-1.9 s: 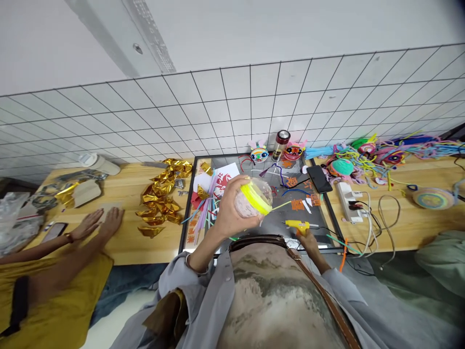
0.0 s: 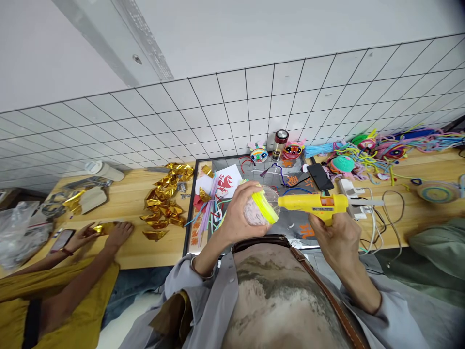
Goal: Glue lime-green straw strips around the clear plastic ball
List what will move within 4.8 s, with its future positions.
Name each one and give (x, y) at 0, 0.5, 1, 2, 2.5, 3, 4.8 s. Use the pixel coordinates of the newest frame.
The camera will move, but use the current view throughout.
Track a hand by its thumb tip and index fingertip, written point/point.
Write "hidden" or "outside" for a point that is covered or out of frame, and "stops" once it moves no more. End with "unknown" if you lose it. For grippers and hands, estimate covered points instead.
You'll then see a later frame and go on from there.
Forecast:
yellow hot glue gun: (318, 205) (316, 201) (319, 206) (319, 205) (321, 209) (299, 223) (293, 227)
left hand: (268, 225)/(263, 191) (268, 225)/(264, 192) (268, 223)/(263, 190) (268, 227)/(265, 192) (268, 226)/(264, 192) (261, 220)/(250, 187) (269, 220)/(256, 182)
right hand: (315, 211)/(319, 221) (314, 209)/(315, 215) (319, 213)/(319, 219) (321, 211)/(320, 217) (320, 216)/(325, 228) (296, 222)/(300, 221) unknown

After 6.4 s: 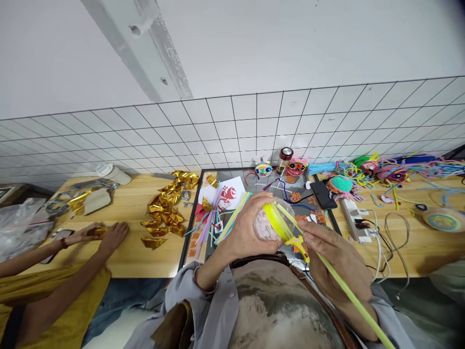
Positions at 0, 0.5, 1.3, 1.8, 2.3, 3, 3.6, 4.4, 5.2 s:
clear plastic ball with yellow-green band: (275, 221) (275, 221) (274, 222) (274, 223) (275, 223) (276, 227) (277, 234) (276, 234) (273, 231)
long lime-green straw strip: (336, 275) (328, 278) (327, 283) (328, 284) (335, 285) (362, 287) (343, 293) (339, 295) (335, 292)
left hand: (281, 243)/(276, 202) (281, 243)/(278, 202) (280, 243)/(277, 203) (279, 243)/(278, 204) (281, 243)/(279, 207) (285, 253)/(282, 212) (283, 261)/(285, 215) (283, 260)/(284, 215) (281, 260)/(279, 213)
right hand: (310, 239)/(297, 237) (303, 243)/(293, 238) (300, 243)/(284, 244) (301, 244)/(286, 242) (302, 240)/(291, 240) (300, 243)/(296, 248) (302, 254)/(292, 239) (299, 251)/(287, 241) (301, 255)/(288, 241)

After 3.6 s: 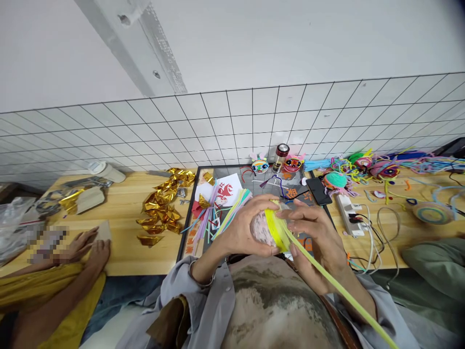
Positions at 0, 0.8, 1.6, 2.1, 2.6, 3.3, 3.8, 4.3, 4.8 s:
clear plastic ball with yellow-green band: (272, 228) (272, 228) (268, 226) (268, 226) (269, 227) (270, 228) (270, 227) (268, 222) (264, 218)
long lime-green straw strip: (335, 282) (330, 285) (326, 281) (323, 285) (323, 287) (330, 282) (336, 279) (333, 276) (329, 274)
left hand: (278, 254)/(280, 210) (278, 253)/(279, 210) (276, 253)/(274, 208) (277, 255)/(276, 210) (279, 256)/(277, 210) (279, 254)/(278, 209) (278, 254)/(281, 209) (278, 246)/(277, 204) (274, 242)/(272, 201)
right hand: (296, 247)/(286, 232) (293, 244)/(281, 233) (295, 247)/(282, 234) (289, 241)/(279, 235) (285, 244)/(278, 236) (285, 236)/(279, 234) (286, 232)/(279, 231) (283, 226)/(276, 226) (278, 226)/(270, 225)

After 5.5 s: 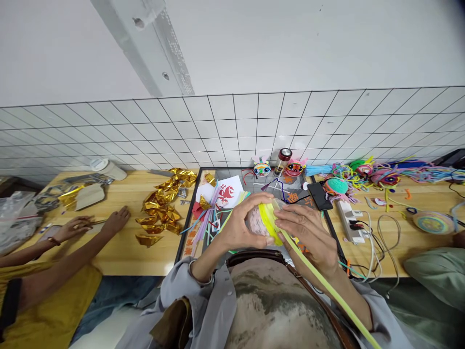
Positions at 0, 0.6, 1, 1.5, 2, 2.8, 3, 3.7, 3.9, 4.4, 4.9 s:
clear plastic ball with yellow-green band: (266, 220) (269, 223) (268, 223) (268, 228) (268, 234) (271, 241) (271, 241) (266, 231) (265, 233) (266, 237) (268, 250)
long lime-green straw strip: (325, 282) (317, 277) (318, 282) (309, 288) (293, 297) (290, 299) (291, 300) (318, 289) (342, 285) (352, 285) (326, 300)
left hand: (273, 246)/(271, 202) (268, 248)/(269, 204) (264, 244)/(266, 203) (259, 252)/(266, 206) (257, 267)/(270, 214) (258, 273)/(272, 219) (257, 275)/(272, 220) (263, 259)/(272, 212) (263, 262)/(273, 213) (264, 265)/(275, 216) (264, 281)/(278, 229)
right hand: (283, 232)/(273, 227) (296, 229)/(293, 227) (297, 229)/(290, 231) (301, 207)/(294, 204) (293, 204)/(295, 206) (288, 215)/(273, 217) (288, 215)/(274, 219) (283, 251)/(275, 241) (289, 244)/(278, 246) (289, 250)/(277, 253) (285, 266)/(279, 266)

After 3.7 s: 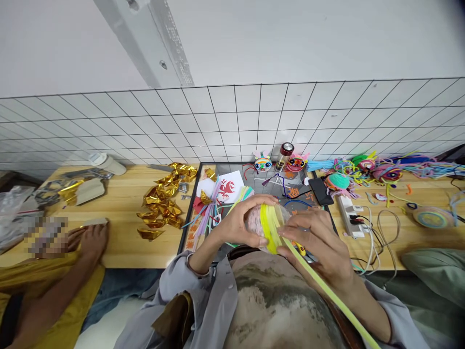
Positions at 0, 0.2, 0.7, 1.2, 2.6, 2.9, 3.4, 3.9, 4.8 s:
clear plastic ball with yellow-green band: (268, 226) (267, 228) (269, 231) (271, 244) (270, 205) (271, 202) (274, 211) (272, 212) (272, 215)
long lime-green straw strip: (322, 283) (346, 280) (357, 280) (329, 293) (345, 267) (347, 268) (363, 283) (351, 282) (345, 278)
left hand: (265, 253)/(275, 207) (266, 256)/(276, 207) (267, 259)/(278, 211) (267, 275)/(280, 224) (280, 222)/(274, 188) (282, 220)/(275, 185) (286, 233)/(280, 193) (284, 233)/(277, 194) (282, 235)/(276, 194)
right hand: (286, 245)/(278, 236) (292, 238)/(281, 240) (292, 244)/(281, 248) (288, 260)/(282, 261) (280, 210)/(280, 210) (283, 207)/(282, 209) (286, 218)/(286, 221) (283, 220)/(286, 222) (282, 221)/(284, 222)

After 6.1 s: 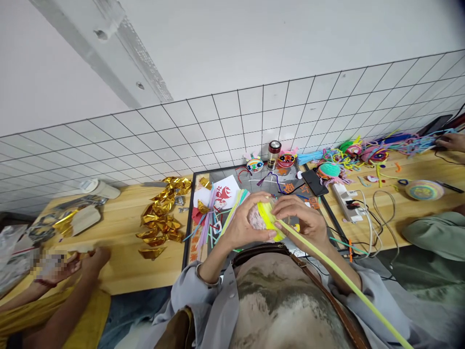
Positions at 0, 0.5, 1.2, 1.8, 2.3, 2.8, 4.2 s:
long lime-green straw strip: (339, 270) (327, 264) (315, 256) (299, 253) (320, 250) (324, 249) (320, 267)
left hand: (277, 236)/(269, 204) (272, 228)/(264, 200) (265, 220)/(260, 198) (260, 214)/(256, 194) (265, 218)/(261, 196) (268, 221)/(263, 198) (276, 240)/(272, 204)
right hand: (275, 223)/(276, 223) (274, 219)/(271, 209) (284, 204)/(287, 202) (282, 200)/(283, 191) (267, 199)/(261, 200) (268, 202)/(264, 204) (266, 207)/(269, 190)

